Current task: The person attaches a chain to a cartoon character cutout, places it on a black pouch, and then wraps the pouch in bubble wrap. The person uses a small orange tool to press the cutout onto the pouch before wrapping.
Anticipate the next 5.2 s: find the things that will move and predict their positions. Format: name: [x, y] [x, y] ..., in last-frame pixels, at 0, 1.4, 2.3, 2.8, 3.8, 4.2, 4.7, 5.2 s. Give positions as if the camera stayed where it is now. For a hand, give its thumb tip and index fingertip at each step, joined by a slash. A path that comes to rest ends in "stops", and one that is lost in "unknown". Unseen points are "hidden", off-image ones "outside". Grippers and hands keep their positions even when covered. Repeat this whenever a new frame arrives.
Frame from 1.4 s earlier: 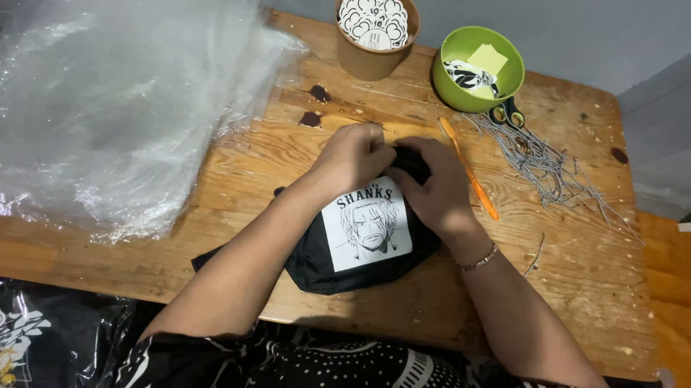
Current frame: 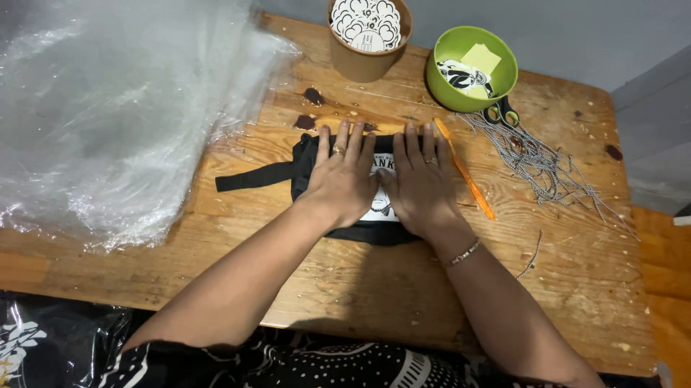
skull-and-crossbones paper tag: [367, 40] [367, 40] [367, 40] [367, 40] [364, 26] [370, 24] [367, 15] [386, 60]
left hand: [383, 171]/[371, 136] [378, 170]/[373, 122] [377, 167]/[360, 133] [384, 122]/[376, 120] [362, 35]/[368, 41] [359, 19]/[363, 27] outside/[341, 1] [371, 25]/[380, 19]
right hand: [377, 170]/[398, 137] [378, 172]/[402, 140] [376, 171]/[390, 147] [399, 102]/[401, 103] [377, 21]/[385, 19] [384, 6]/[384, 1] [386, 6]/[384, 2] [411, 72]/[405, 77]

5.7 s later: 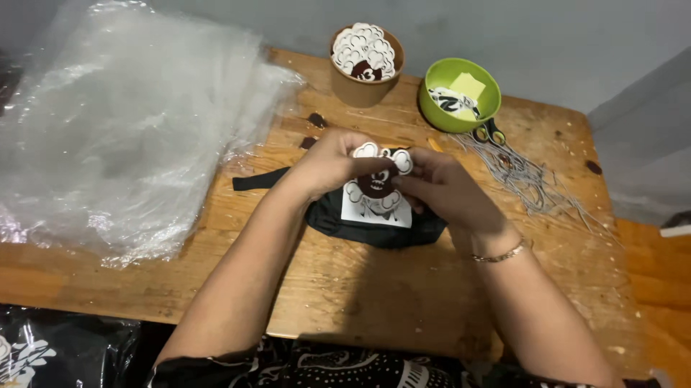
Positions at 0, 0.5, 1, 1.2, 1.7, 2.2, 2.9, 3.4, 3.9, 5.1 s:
skull-and-crossbones paper tag: [377, 179] [369, 176] [373, 170] [375, 174] [374, 172] [378, 180] [380, 191] [380, 180] [386, 179] [389, 190]
thin grey tag string: hidden hidden hidden hidden hidden [439, 160] [400, 168] [406, 166] [400, 164] [396, 165]
left hand: [388, 168]/[389, 160] [379, 157]/[376, 158] [376, 148]/[376, 150] [377, 152]/[379, 155] [377, 148]/[373, 158] [378, 161]/[385, 152] [392, 171]/[394, 169] [382, 162]/[387, 143] [389, 168]/[396, 157] [392, 158]/[398, 155]
right hand: [394, 184]/[394, 174] [387, 165]/[382, 171] [459, 161]/[467, 167] [485, 165]/[489, 160] [492, 153]/[499, 160] [436, 162]/[435, 160] [402, 174]/[401, 173] [412, 167]/[412, 169] [402, 168]/[403, 170] [400, 164]/[401, 158]

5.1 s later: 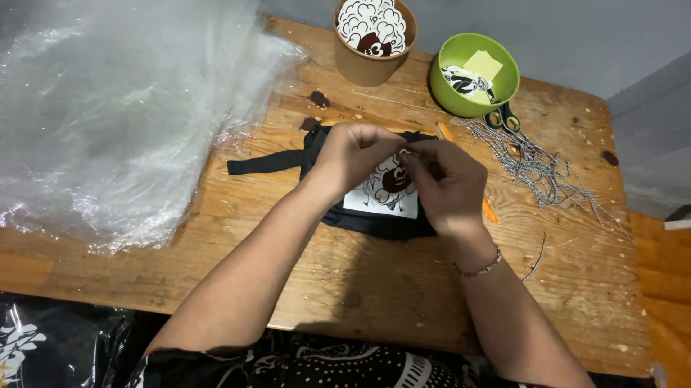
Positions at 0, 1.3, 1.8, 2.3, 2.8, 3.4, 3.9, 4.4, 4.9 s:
skull-and-crossbones paper tag: [395, 178] [392, 178] [387, 192] [377, 178] [383, 179] [394, 180] [396, 189] [399, 194] [400, 199]
thin grey tag string: [404, 151] [397, 150] [382, 156] [368, 142] [373, 148] [393, 149] [398, 152] [419, 141] [399, 151]
left hand: [399, 143]/[406, 140] [392, 151]/[397, 137] [378, 137]/[377, 123] [356, 124]/[350, 108] [357, 133]/[360, 110] [381, 131]/[380, 107] [385, 134]/[381, 106] [390, 139]/[392, 109] [397, 138]/[396, 110]
right hand: [409, 150]/[410, 144] [401, 156]/[403, 147] [392, 168]/[393, 159] [390, 170]/[390, 156] [394, 186]/[385, 166] [415, 153]/[417, 145] [424, 153]/[412, 149] [424, 153]/[429, 120] [403, 154]/[400, 142]

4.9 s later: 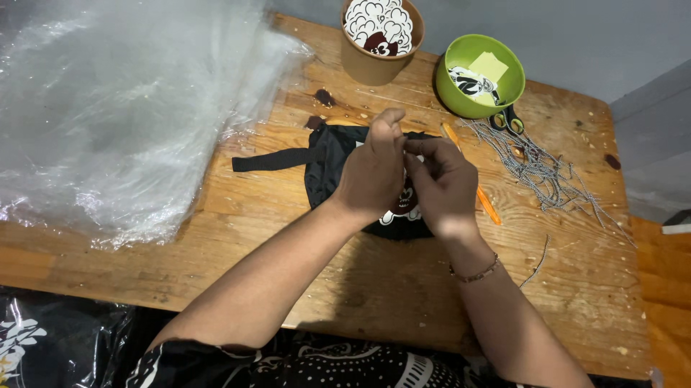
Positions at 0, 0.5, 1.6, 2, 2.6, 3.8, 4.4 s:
black pouch with Shanks print: [385, 198] [385, 198] [379, 205] [383, 210] [387, 215] [373, 207] [372, 203]
skull-and-crossbones paper tag: [405, 198] [411, 200] [425, 209] [431, 225] [460, 250] [415, 209] [411, 209]
thin grey tag string: [405, 150] [407, 160] [421, 162] [427, 176] [436, 195] [409, 151] [403, 152]
left hand: [404, 137]/[403, 109] [386, 121]/[382, 104] [368, 153]/[353, 149] [401, 162]/[397, 156] [411, 163]/[406, 155] [403, 150]/[399, 150] [398, 151]/[401, 144]
right hand: [409, 153]/[406, 141] [406, 154]/[404, 150] [420, 161]/[420, 156] [429, 178]/[426, 173] [435, 194]/[434, 197] [420, 149]/[414, 154] [410, 151]/[404, 155]

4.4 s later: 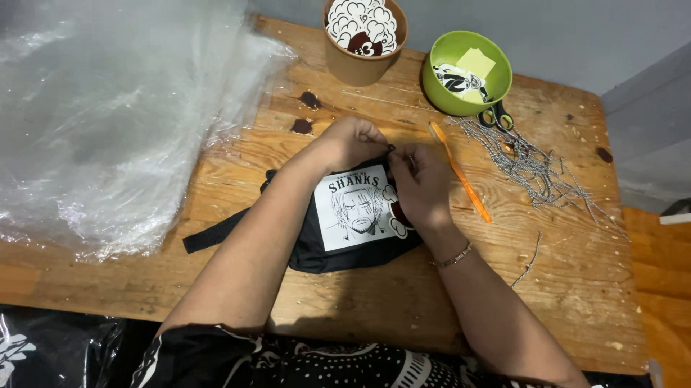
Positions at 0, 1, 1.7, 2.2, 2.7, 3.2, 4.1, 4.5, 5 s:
skull-and-crossbones paper tag: [399, 211] [391, 192] [379, 188] stops
thin grey tag string: [390, 154] [375, 141] [373, 137] [371, 135] [371, 137] [372, 136] [374, 137] [369, 139] [367, 139]
left hand: [386, 152]/[390, 146] [376, 141]/[373, 129] [371, 138]/[373, 125] [370, 140]/[372, 126] [370, 142]/[370, 126] [368, 138]/[371, 124] [368, 137]/[374, 130] [370, 139]/[374, 136] [369, 144]/[376, 141]
right hand: [396, 154]/[391, 157] [373, 140]/[376, 141] [377, 133]/[375, 140] [376, 137]/[375, 137] [375, 140]/[376, 138] [372, 139]/[373, 138] [375, 140]/[376, 137] [372, 141]/[373, 138] [369, 144]/[372, 140]

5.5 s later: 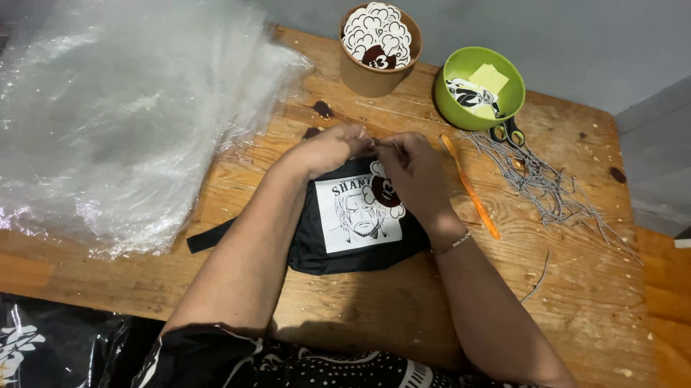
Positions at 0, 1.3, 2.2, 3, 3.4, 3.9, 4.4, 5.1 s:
black pouch with Shanks print: [356, 212] [367, 213] [368, 214] [368, 212] [366, 214] [352, 217] [342, 215] [341, 215]
skull-and-crossbones paper tag: [385, 190] [386, 186] [387, 183] [391, 187] [390, 182] [373, 189] [357, 184] [357, 181]
thin grey tag string: [376, 144] [388, 145] [390, 146] [385, 147] [387, 145] [370, 146] [352, 151] [357, 148]
left hand: [375, 142]/[380, 149] [387, 145]/[387, 144] [391, 156]/[393, 152] [385, 159]/[388, 141] [388, 159]/[391, 151] [367, 149]/[373, 155] [353, 142]/[353, 151] [354, 144]/[355, 143]
right hand: [379, 150]/[380, 142] [387, 150]/[382, 151] [398, 147]/[390, 145] [387, 154]/[388, 144] [389, 148]/[386, 141] [376, 147]/[368, 147] [358, 147]/[348, 145] [351, 152]/[357, 154]

